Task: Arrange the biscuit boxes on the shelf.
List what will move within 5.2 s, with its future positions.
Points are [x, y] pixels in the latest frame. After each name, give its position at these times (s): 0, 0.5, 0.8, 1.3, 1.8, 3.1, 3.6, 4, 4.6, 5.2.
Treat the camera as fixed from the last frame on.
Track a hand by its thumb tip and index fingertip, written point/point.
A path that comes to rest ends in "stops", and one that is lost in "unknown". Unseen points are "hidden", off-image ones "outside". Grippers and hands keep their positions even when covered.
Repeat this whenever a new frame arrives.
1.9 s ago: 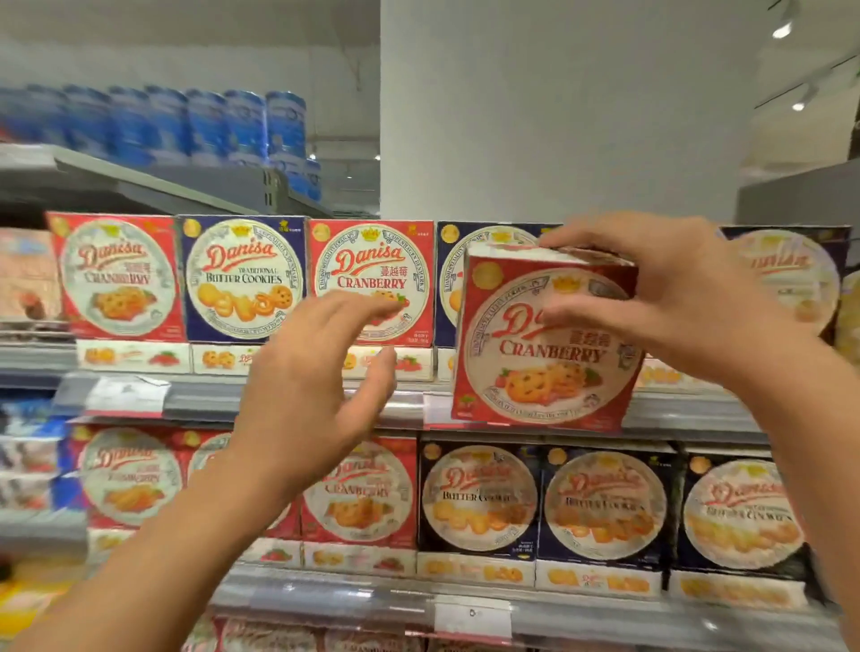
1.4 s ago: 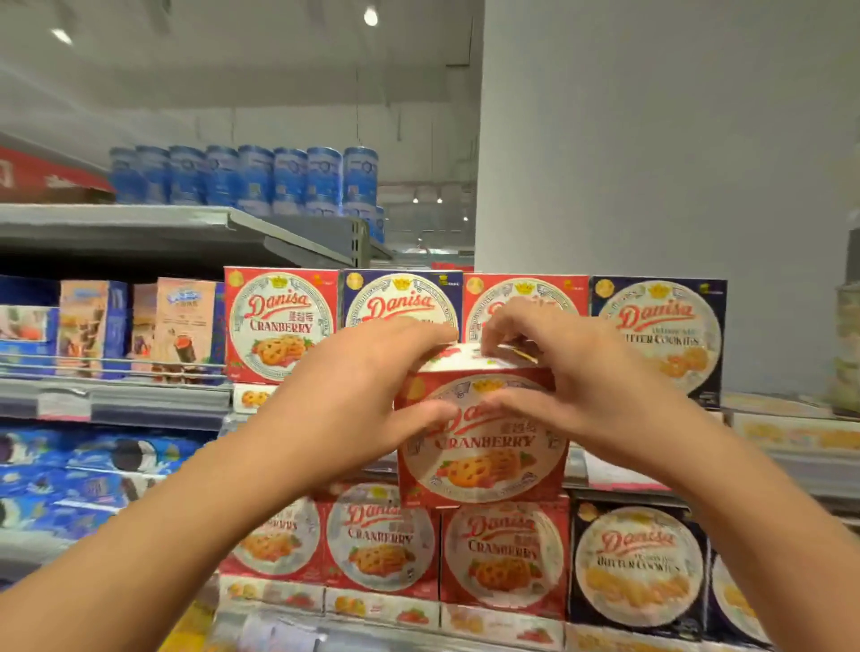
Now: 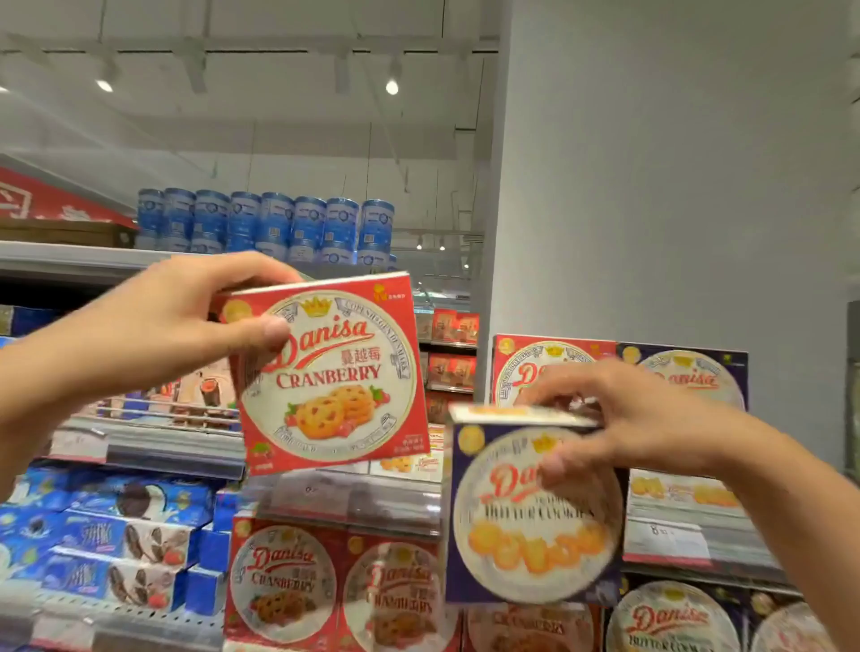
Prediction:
red Danisa cranberry cookie box: [331, 375] [445, 356] [440, 380] [435, 389] [432, 388] [436, 378] stops
navy Danisa butter cookie box: [533, 508] [524, 587] [529, 590] [524, 589] [521, 591] [521, 591] [815, 512] outside [837, 427] [816, 425]
left hand: [296, 324]/[309, 282] [424, 311]/[430, 285] [427, 338]/[436, 312] [419, 348]/[427, 322] [418, 352]/[427, 325] [353, 332]/[356, 299] [600, 389]/[600, 356] [720, 363]/[705, 319] [712, 373]/[714, 338] [717, 367]/[715, 341]
right hand: [535, 464]/[516, 420] [537, 552]/[517, 492] [542, 552]/[523, 495] [542, 552]/[522, 495] [539, 551]/[519, 492] [537, 548]/[521, 495] [831, 459]/[778, 409] outside outside/[828, 353] [834, 385]/[815, 356]

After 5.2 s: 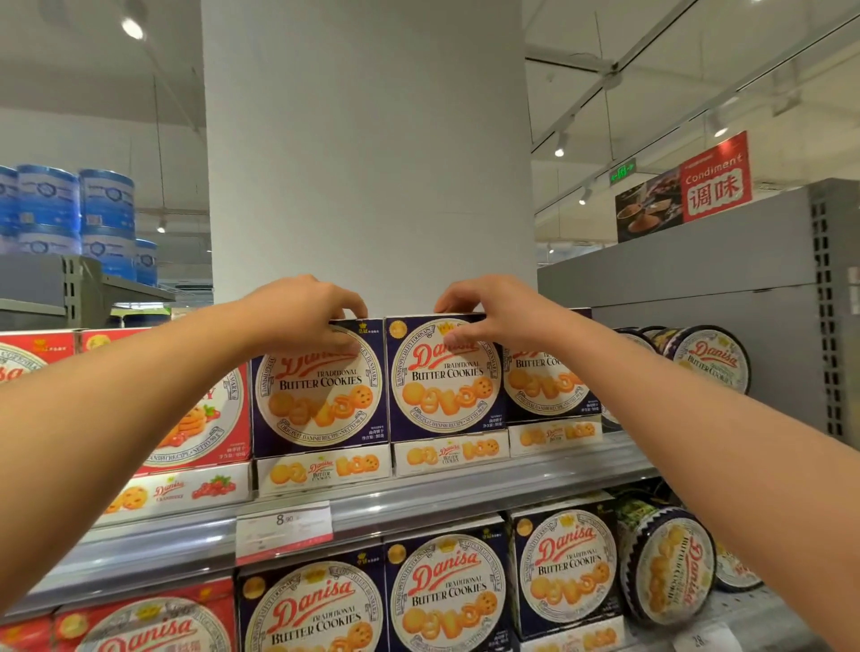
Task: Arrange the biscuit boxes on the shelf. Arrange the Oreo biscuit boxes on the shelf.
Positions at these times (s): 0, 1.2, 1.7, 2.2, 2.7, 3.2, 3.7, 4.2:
left hand: [360, 336]/[368, 310] [435, 343]/[420, 310] [437, 335]/[426, 294] [240, 559]/[233, 508] outside outside outside outside
right hand: [445, 340]/[438, 315] [523, 330]/[512, 313] [523, 331]/[516, 293] [351, 594]/[339, 540] outside/[52, 603] outside outside outside

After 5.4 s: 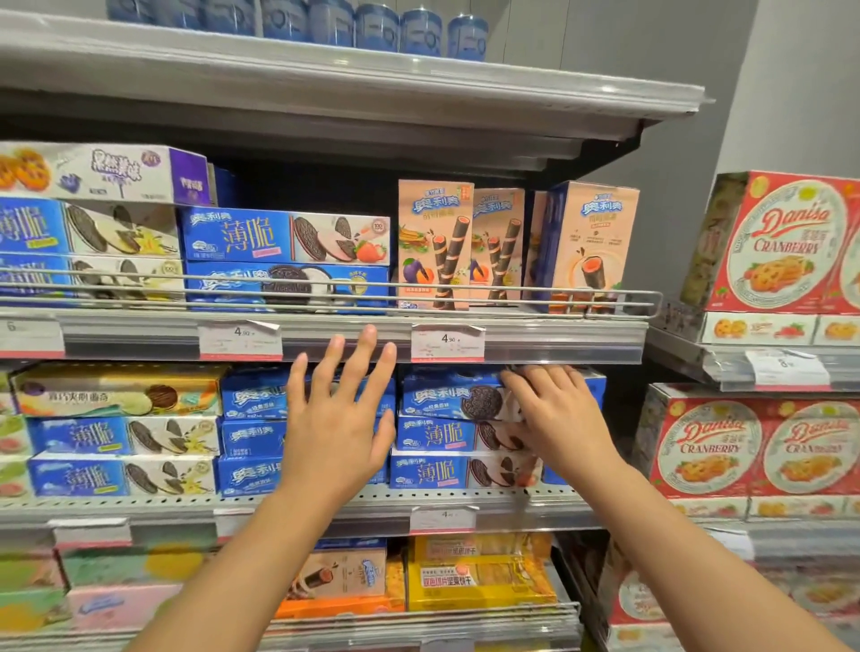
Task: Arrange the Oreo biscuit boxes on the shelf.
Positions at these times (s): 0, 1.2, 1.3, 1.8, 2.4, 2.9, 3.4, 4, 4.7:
blue Oreo original box: [473, 399] [529, 347] [528, 348] [560, 320] [312, 240] [274, 238] [277, 237] [288, 238] [288, 238]
strawberry Oreo Thins box: [286, 238] [306, 242] [306, 240] [332, 241] [138, 347] [58, 375] [90, 375] [273, 417] [485, 463]
left hand: [384, 409]/[379, 347] [328, 272]/[317, 206] [330, 271]/[319, 203] [336, 274]/[316, 179] [118, 392]/[89, 307] [10, 425]/outside [50, 428]/[40, 345] [261, 468]/[258, 383] [393, 483]/[384, 442]
right hand: [523, 423]/[513, 378] [568, 392]/[583, 339] [566, 411]/[583, 342] [589, 375]/[613, 313] [384, 264]/[377, 203] [327, 271]/[319, 202] [303, 252]/[318, 213] [305, 440]/[338, 375] [575, 493]/[594, 474]

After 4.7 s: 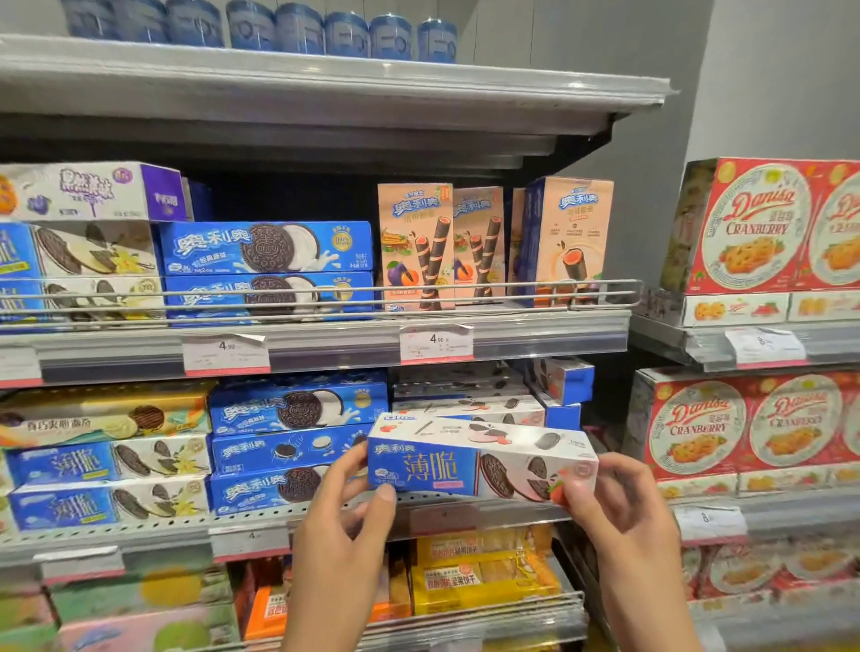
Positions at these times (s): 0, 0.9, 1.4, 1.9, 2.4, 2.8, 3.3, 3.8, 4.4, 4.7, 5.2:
strawberry Oreo Thins box: [480, 460] [470, 400] [467, 390] stops
peach Oreo wafer roll box: hidden [351, 582] [351, 582] [351, 582] [351, 582] [351, 582] [351, 582] [351, 582] [351, 582] [342, 578] [364, 600]
left hand: [390, 488]/[378, 447] [427, 439]/[388, 393] [403, 430]/[375, 390] [337, 456]/[311, 389] [327, 460]/[313, 385] [438, 422]/[435, 371] [464, 424]/[459, 372] [461, 432]/[461, 373] [247, 591]/[236, 528] [245, 603]/[228, 528] [233, 610]/[230, 530]
right hand: [570, 483]/[588, 463] [534, 414]/[546, 386] [535, 418]/[548, 387] [446, 432]/[458, 379] [453, 421]/[460, 373] [582, 398]/[608, 370] [559, 381]/[577, 362] [561, 407]/[585, 368] [399, 626]/[399, 571] [370, 574]/[381, 572] [400, 588]/[400, 561]

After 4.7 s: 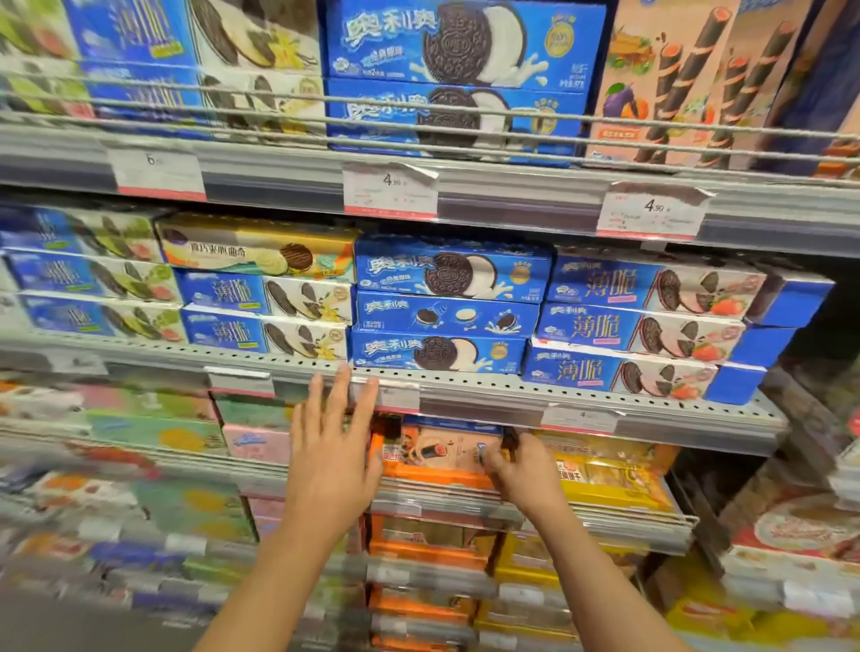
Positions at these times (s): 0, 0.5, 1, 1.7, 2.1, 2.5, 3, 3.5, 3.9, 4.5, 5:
peach Oreo wafer roll box: [451, 445] [477, 470] [649, 393] outside outside outside [853, 10] outside [804, 75] [617, 188] [613, 192]
peach Oreo wafer roll box with plum picture: [661, 81] [661, 81] [661, 81] [661, 81] [663, 63] [675, 62] [664, 60] [659, 69] outside stops
left hand: [377, 446]/[366, 379] [367, 449]/[367, 381] [430, 385]/[420, 355] outside outside outside outside outside [843, 7]/outside [621, 156]/[639, 95] [617, 158]/[617, 109]
right hand: [484, 448]/[494, 449] [520, 469]/[523, 446] [750, 369]/[742, 319] outside outside outside outside outside outside [732, 48]/outside [714, 74]/[698, 8]

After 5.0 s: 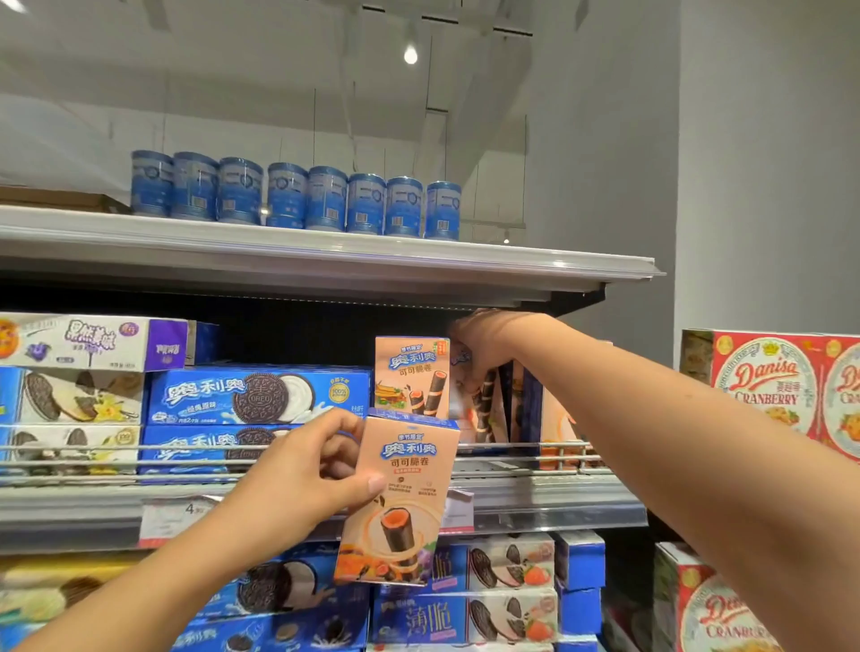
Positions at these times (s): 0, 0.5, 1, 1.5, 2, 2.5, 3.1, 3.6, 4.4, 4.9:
peach Oreo wafer roll box: [396, 499] [400, 499] [400, 499] [432, 484] [499, 407] [504, 378] [502, 404] stops
peach Oreo wafer roll box with plum picture: [411, 383] [411, 383] [411, 383] [411, 383] [411, 383] [411, 404] [413, 404] stops
left hand: [379, 484]/[374, 447] [383, 485]/[376, 447] [385, 480]/[374, 446] [414, 466]/[396, 431] [449, 358]/[448, 360] [428, 363]/[421, 320] [421, 356]/[426, 326] [432, 359]/[433, 324] [343, 464]/[344, 427] [31, 577]/[32, 501]
right hand: [469, 390]/[453, 347] [470, 386]/[452, 341] [469, 389]/[454, 343] [489, 317]/[478, 324] [509, 360]/[495, 329] [513, 330]/[501, 301] [503, 357]/[487, 333] [492, 364]/[477, 325] [392, 558]/[386, 523] [335, 591]/[337, 515]

